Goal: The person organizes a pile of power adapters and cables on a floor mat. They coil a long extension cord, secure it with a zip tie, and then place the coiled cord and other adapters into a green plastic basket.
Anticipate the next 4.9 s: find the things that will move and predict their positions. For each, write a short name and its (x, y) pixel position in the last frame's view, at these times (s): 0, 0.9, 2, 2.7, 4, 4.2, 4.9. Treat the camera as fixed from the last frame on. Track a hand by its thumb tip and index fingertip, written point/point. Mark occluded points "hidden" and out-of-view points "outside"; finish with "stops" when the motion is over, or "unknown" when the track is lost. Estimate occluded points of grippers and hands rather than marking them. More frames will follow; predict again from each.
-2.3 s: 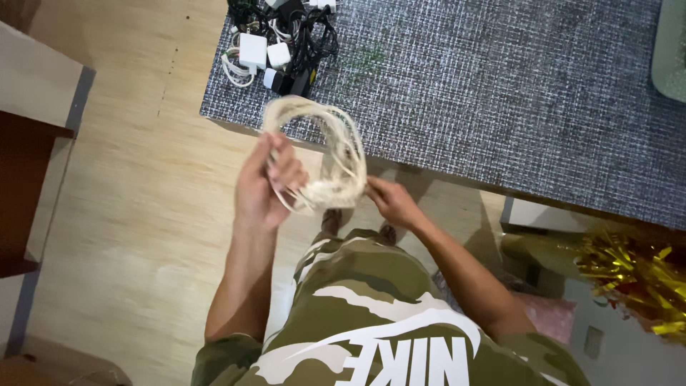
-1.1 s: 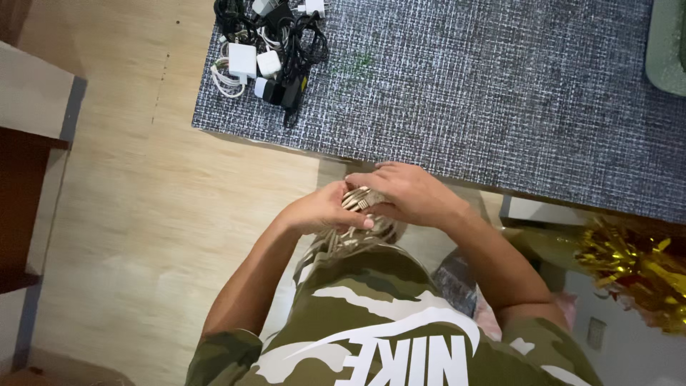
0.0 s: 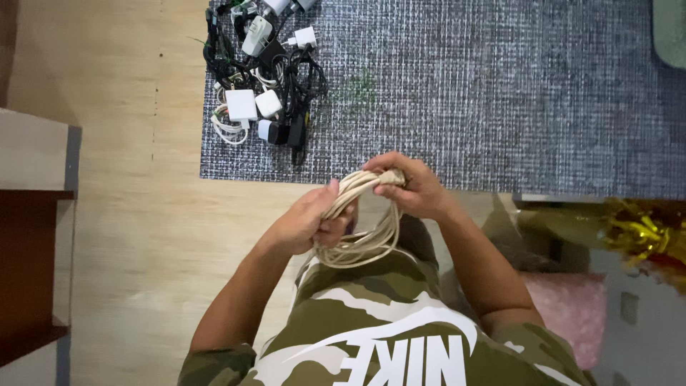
white power strip with coiled cream cord: (359, 218) (318, 187) (334, 151) (381, 105) (416, 140) (403, 154) (405, 156)
green twist tie: hidden hidden (439, 87) (432, 129) (447, 130) (428, 151) (431, 161)
left hand: (340, 188)/(344, 213) (272, 181)/(291, 205) (275, 130)/(297, 161) (365, 121)/(386, 131) (421, 149)/(417, 150) (435, 170)/(414, 168) (444, 175)/(427, 156)
right hand: (377, 191)/(369, 167) (396, 135)/(387, 96) (447, 71)/(443, 73) (438, 124)/(439, 131) (454, 135)/(458, 129) (432, 134)/(432, 131) (424, 137)/(431, 140)

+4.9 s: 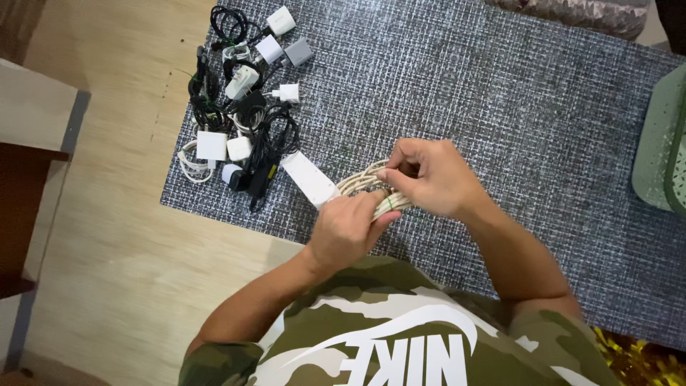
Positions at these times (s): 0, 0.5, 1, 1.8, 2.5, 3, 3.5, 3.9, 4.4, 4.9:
white power strip with coiled cream cord: (362, 193) (364, 196) (362, 178) (366, 172) (365, 207) (369, 217) (366, 210) (369, 208) (369, 192) (347, 186)
green twist tie: (388, 200) (387, 196) (352, 166) (359, 161) (385, 206) (378, 216) (386, 207) (389, 204) (392, 200) (394, 212)
left hand: (398, 216)/(383, 196) (394, 210)/(382, 186) (353, 173)/(351, 159) (361, 171)/(359, 157) (382, 219)/(387, 198) (385, 228)/(383, 220) (388, 218)/(389, 206) (393, 218)/(395, 204) (382, 202)/(383, 193) (388, 215)/(377, 210)
right hand: (384, 176)/(391, 178) (378, 172)/(386, 176) (389, 199)/(381, 183) (382, 191)/(381, 189) (391, 232)/(390, 220) (385, 228)/(379, 213) (391, 210)/(392, 202) (395, 205)/(397, 200) (392, 207)/(394, 205) (398, 201)/(397, 194)

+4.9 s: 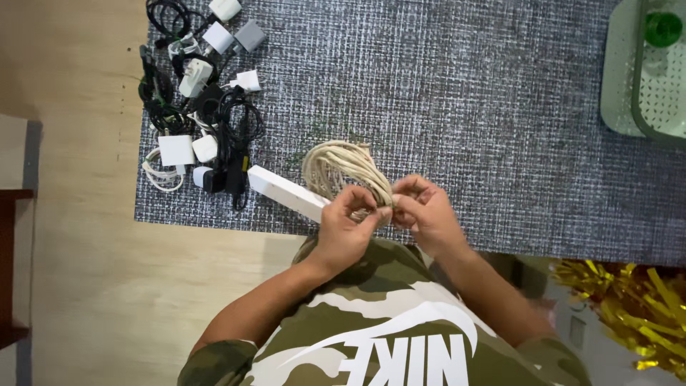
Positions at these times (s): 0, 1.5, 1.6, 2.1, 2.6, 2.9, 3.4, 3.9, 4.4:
white power strip with coiled cream cord: (341, 180) (350, 193) (351, 192) (349, 188) (351, 193) (349, 190) (338, 183) (344, 186) (346, 186)
right hand: (394, 195)/(392, 188) (393, 204)/(395, 201) (394, 208)/(397, 204) (404, 207)/(396, 221) (397, 209)/(393, 205) (392, 213)/(394, 206) (390, 207)/(391, 221) (390, 209)/(394, 204) (392, 209)/(394, 208)

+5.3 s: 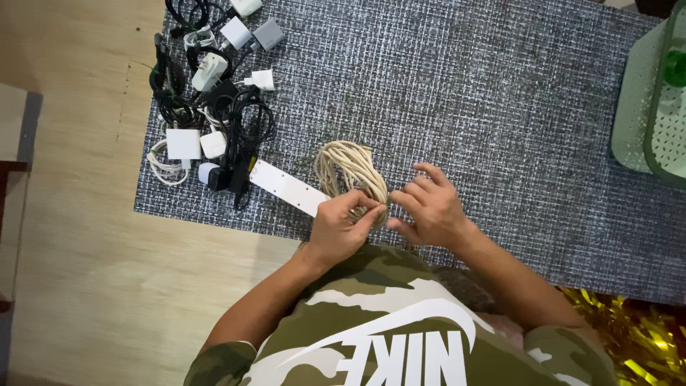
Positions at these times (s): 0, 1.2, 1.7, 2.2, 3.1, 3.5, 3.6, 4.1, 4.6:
white power strip with coiled cream cord: (345, 181) (334, 194) (335, 209) (336, 211) (381, 112) (379, 106) (381, 104) (379, 98) (373, 113)
green twist tie: (387, 204) (342, 205) (306, 227) (309, 230) (354, 122) (351, 114) hidden hidden hidden
left hand: (381, 209)/(375, 207) (340, 214)/(322, 206) (304, 231)/(298, 218) (295, 199)/(308, 189) (350, 77)/(372, 83) (355, 92)/(330, 77) (373, 101)/(348, 69) (403, 139)/(391, 92) (404, 142)/(385, 96)
right hand: (384, 224)/(394, 196) (365, 180)/(361, 174) (346, 189)/(344, 167) (343, 180)/(338, 168) (399, 77)/(398, 70) (398, 76)/(399, 68) (396, 75)/(398, 66) (409, 98)/(420, 76) (444, 146)/(450, 126)

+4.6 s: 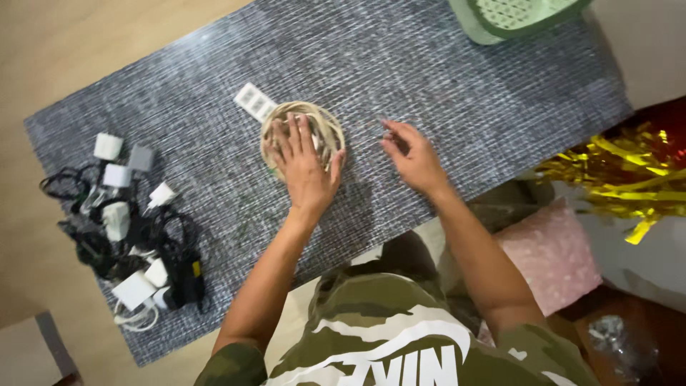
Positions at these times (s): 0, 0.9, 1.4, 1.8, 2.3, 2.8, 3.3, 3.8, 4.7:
white power strip with coiled cream cord: (300, 137) (347, 169) (347, 169) (347, 169) (347, 169) (332, 164) (328, 153) (448, 196) (439, 188)
green plastic basket: (514, 11) (558, 69) (543, 122) (511, 164) (465, 180) (456, 186) (459, 196) (472, 202) (467, 191)
left hand: (342, 153)/(304, 117) (477, 153)/(460, 118) (435, 170)/(407, 128) (410, 148)/(427, 104) (385, 137)/(385, 110) (343, 155)/(286, 141) (327, 141)/(281, 114) (454, 200)/(477, 156) (440, 188)/(438, 158)
right hand: (383, 145)/(384, 122) (480, 169)/(488, 152) (539, 191)/(534, 169) (528, 118)/(534, 84) (493, 142)/(494, 110) (481, 143)/(482, 114) (490, 144)/(492, 116) (525, 134)/(522, 106) (471, 176)/(468, 149)

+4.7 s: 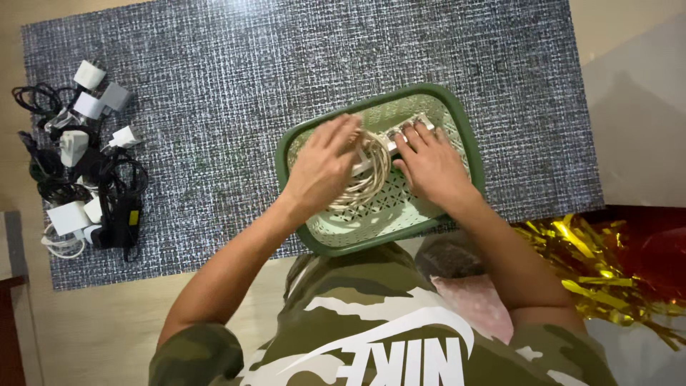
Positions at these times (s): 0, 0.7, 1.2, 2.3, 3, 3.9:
white power strip with coiled cream cord: (359, 165) (359, 162) (350, 146) (198, 149) (242, 135) (172, 94)
green twist tie: (236, 138) (236, 138) (236, 138) (183, 110) (216, 100) (155, 61)
green plastic basket: (379, 172) (379, 172) (371, 150) (228, 154) (271, 142) (202, 91)
left hand: (359, 165)/(361, 132) (361, 208)/(356, 133) (308, 190)/(291, 169) (160, 172)/(174, 164) (170, 168)/(178, 151) (154, 127)/(172, 124)
right hand: (396, 163)/(398, 134) (381, 173)/(376, 124) (377, 158)/(386, 106) (238, 183)/(230, 142) (242, 174)/(239, 135) (215, 233)/(207, 201)

